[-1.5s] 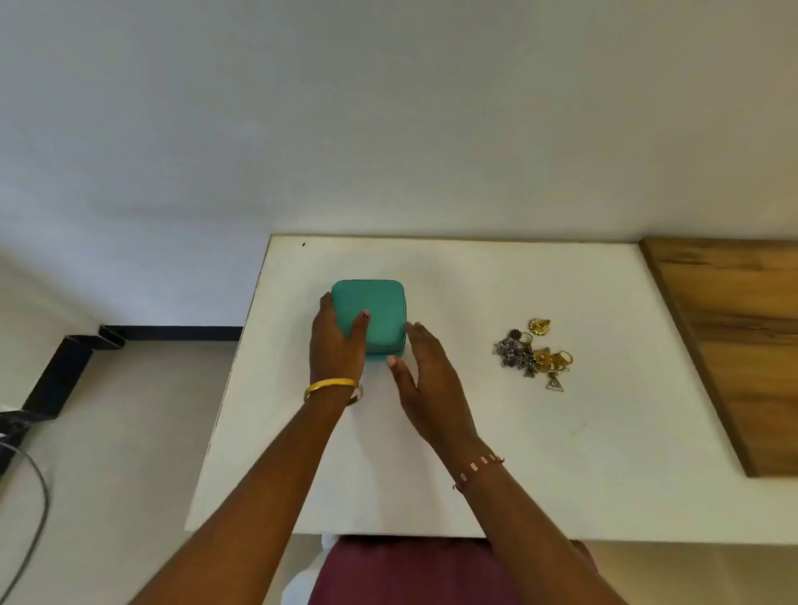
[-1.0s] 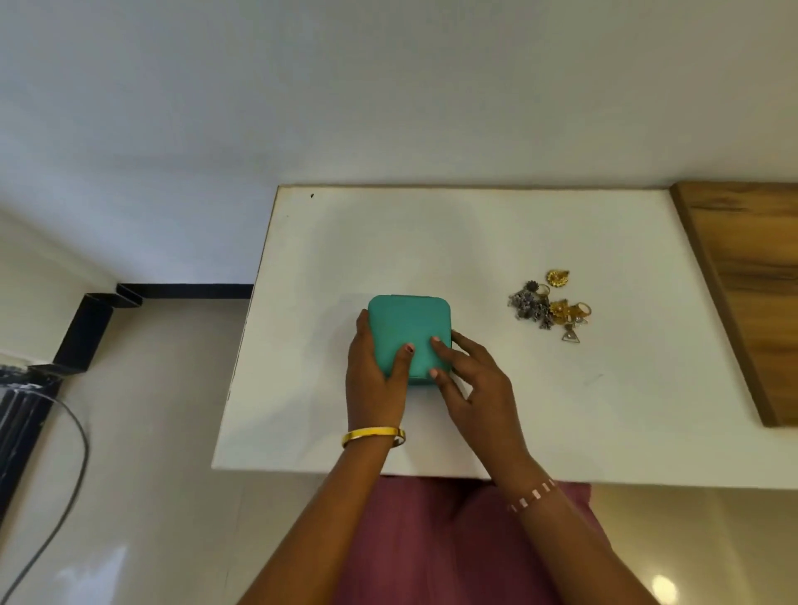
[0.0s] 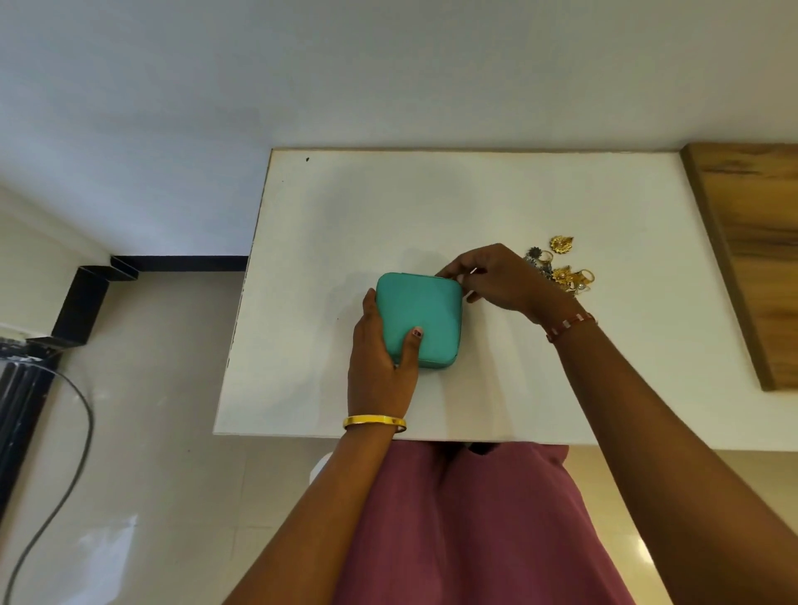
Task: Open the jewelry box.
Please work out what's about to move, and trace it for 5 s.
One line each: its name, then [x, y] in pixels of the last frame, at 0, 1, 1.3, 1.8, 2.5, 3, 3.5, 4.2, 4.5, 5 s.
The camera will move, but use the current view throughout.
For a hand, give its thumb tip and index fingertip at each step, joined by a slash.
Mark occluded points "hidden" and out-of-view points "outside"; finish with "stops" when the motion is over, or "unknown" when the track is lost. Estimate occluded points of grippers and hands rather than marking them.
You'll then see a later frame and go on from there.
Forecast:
left hand: [420, 325]/[369, 285] [411, 322]/[392, 275] [405, 320]/[383, 278] [399, 325]/[382, 281] [360, 361]/[368, 354] [460, 380]/[465, 392] [442, 387]/[447, 387] [346, 330]/[353, 322] [365, 285]/[377, 282] [376, 285]/[390, 282]
right hand: [466, 279]/[439, 275] [464, 292]/[453, 291] [456, 288]/[450, 287] [479, 310]/[475, 306] [476, 382]/[470, 382] [473, 402]/[466, 399] [460, 370]/[447, 338] [446, 377]/[444, 341] stops

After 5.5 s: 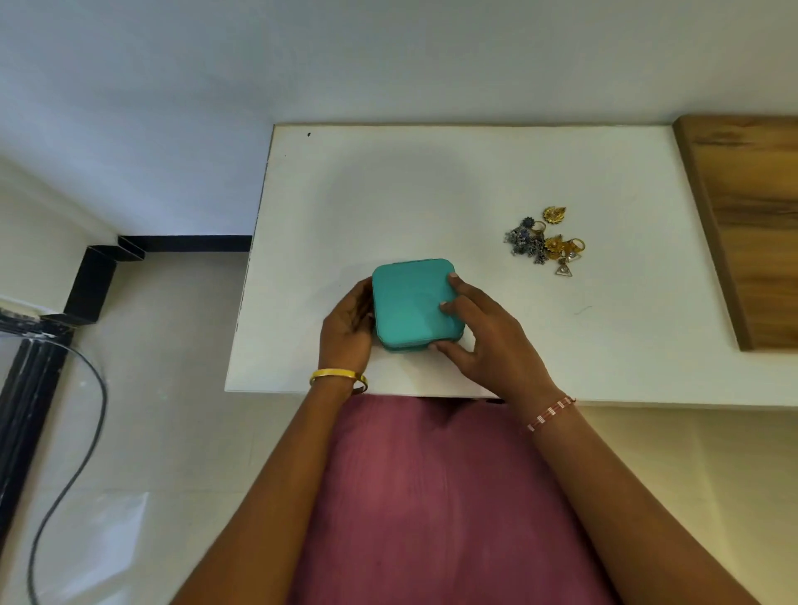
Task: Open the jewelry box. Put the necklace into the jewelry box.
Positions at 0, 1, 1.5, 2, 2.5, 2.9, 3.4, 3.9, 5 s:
teal jewelry box: [416, 303] [417, 283] [419, 283] [419, 284] [413, 281] [419, 284] stops
gold necklace with round pendant: hidden [417, 295] [417, 295] [417, 295] [422, 291] [428, 287] [494, 298] [549, 310] [541, 335]
left hand: [369, 322]/[369, 278] [379, 318]/[377, 275] [373, 322]/[376, 280] [373, 321]/[376, 280] [374, 321]/[374, 282] [386, 319]/[382, 281] [458, 317]/[463, 306] [503, 294]/[519, 293] [380, 337]/[392, 317]
right hand: [434, 350]/[443, 314] [445, 190]/[443, 230] [451, 235]/[455, 229] [429, 290]/[428, 283] [435, 305]/[432, 298] [438, 273]/[430, 275] [543, 263]/[534, 262] [570, 316]/[563, 311] [432, 327]/[430, 324]

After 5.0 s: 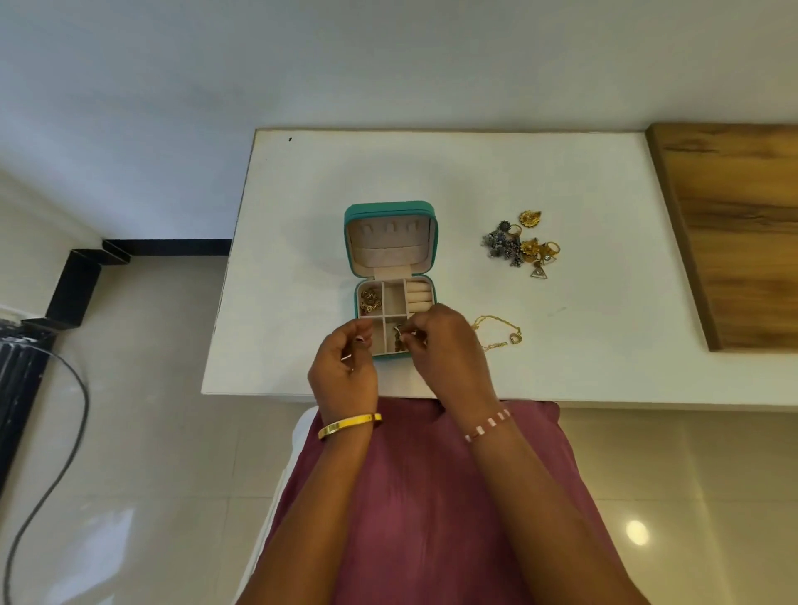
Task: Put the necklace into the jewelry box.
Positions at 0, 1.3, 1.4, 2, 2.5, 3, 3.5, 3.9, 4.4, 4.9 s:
dark thin chain necklace: [398, 337] [419, 332] [436, 323] [491, 288] [476, 284] [459, 313] [469, 304] [462, 312] [473, 303] [473, 303]
left hand: [355, 338]/[366, 318] [397, 345]/[402, 311] [421, 345]/[422, 319] [448, 285]/[467, 292] [461, 279]/[477, 272] [426, 287]/[442, 275] [388, 330]/[406, 317] [363, 330]/[372, 306] [339, 337]/[334, 312] [347, 327]/[342, 296]
right hand: [407, 329]/[405, 325] [430, 305]/[428, 311] [445, 297]/[437, 303] [539, 273]/[537, 270] [482, 285]/[483, 281] [459, 309]/[459, 300] [443, 338]/[446, 343] [464, 288]/[469, 290] [374, 279]/[374, 273] [372, 291]/[373, 285]

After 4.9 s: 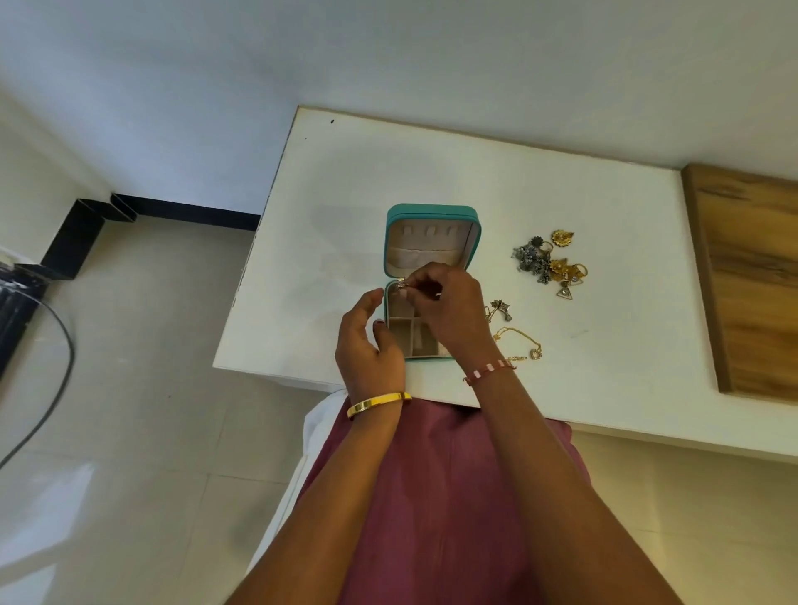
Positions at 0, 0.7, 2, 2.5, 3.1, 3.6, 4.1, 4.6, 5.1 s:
teal jewelry box: [425, 282] [425, 282] [429, 291] [390, 265] [371, 250] [361, 250] stops
gold necklace with round pendant: [519, 344] [519, 344] [519, 344] [519, 344] [519, 344] [519, 344] [521, 349] [536, 370] [579, 391]
pale gold link chain necklace: [401, 288] [526, 296] [545, 328] stops
left hand: [376, 321]/[375, 289] [494, 312]/[498, 304] [383, 340]/[387, 307] [345, 312]/[343, 290] [320, 295]/[317, 271] [463, 370]/[477, 352] [484, 375]/[495, 358] [495, 369]/[510, 349] [562, 328]/[575, 293]
right hand: [404, 288]/[405, 283] [547, 294]/[548, 273] [459, 346]/[462, 328] [410, 322]/[418, 311] [402, 302]/[421, 292] [558, 370]/[552, 359] [543, 363]/[538, 346] [548, 346]/[539, 343] [608, 301]/[590, 307]

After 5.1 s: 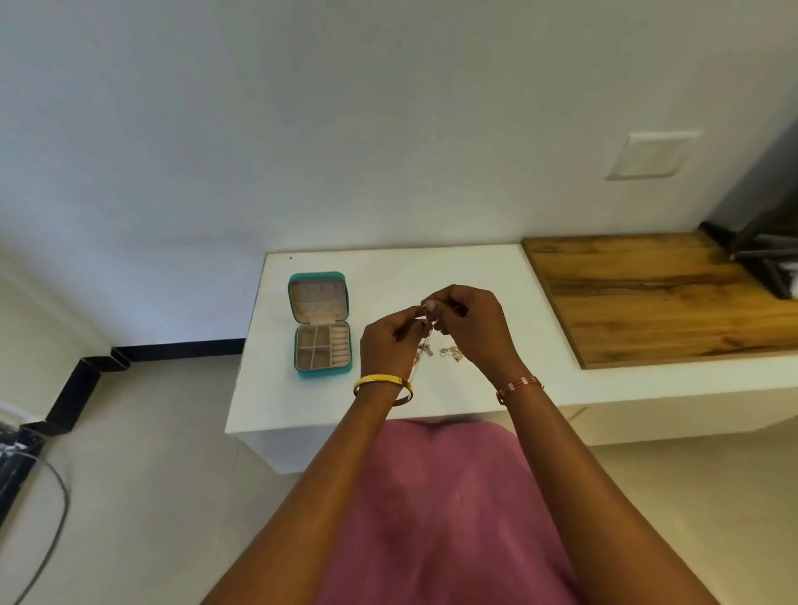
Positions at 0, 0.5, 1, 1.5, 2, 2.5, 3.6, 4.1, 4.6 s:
gold necklace with round pendant: [424, 342] [425, 335] [428, 279] [431, 290] [404, 334] [396, 306] [391, 362] [386, 364] [386, 355]
left hand: [419, 322]/[424, 306] [406, 311]/[415, 308] [351, 273]/[357, 296] [369, 266]/[389, 251] [401, 267]/[429, 267] [385, 277]/[410, 269] [385, 298]/[402, 303] [372, 319]/[386, 323] [374, 314]/[382, 318]
right hand: [430, 302]/[423, 306] [448, 274]/[434, 285] [510, 269]/[502, 268] [485, 326]/[478, 327] [438, 295]/[432, 294] [412, 301]/[410, 309] [407, 292]/[408, 304] [406, 318]/[407, 325] [398, 310]/[400, 315]

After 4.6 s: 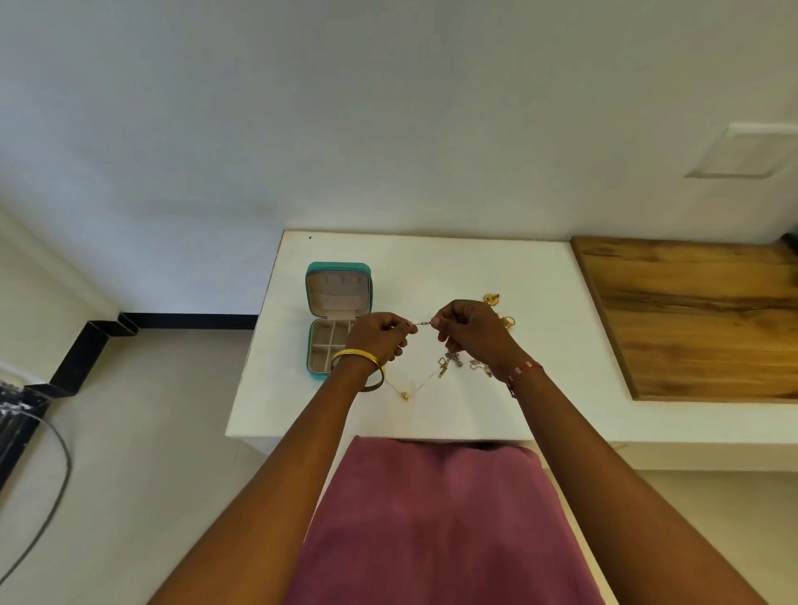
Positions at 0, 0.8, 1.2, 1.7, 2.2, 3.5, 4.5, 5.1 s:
gold necklace with round pendant: [413, 368] [416, 342] [416, 329] stops
dark thin chain necklace: [449, 362] [449, 362] [449, 362] [446, 361] [456, 349] [539, 385] [507, 433] [474, 422]
left hand: [404, 320]/[411, 325] [404, 284]/[398, 285] [411, 316]/[420, 306] [431, 347]/[437, 340] [453, 319]/[462, 318] [520, 282]/[534, 269] [505, 249]/[531, 251] [487, 277]/[482, 252]
right hand: [433, 319]/[434, 325] [428, 284]/[428, 288] [450, 317]/[444, 314] [459, 352]/[459, 352] [467, 315]/[457, 314] [552, 227]/[549, 233] [557, 281]/[535, 312] [488, 317]/[484, 318]

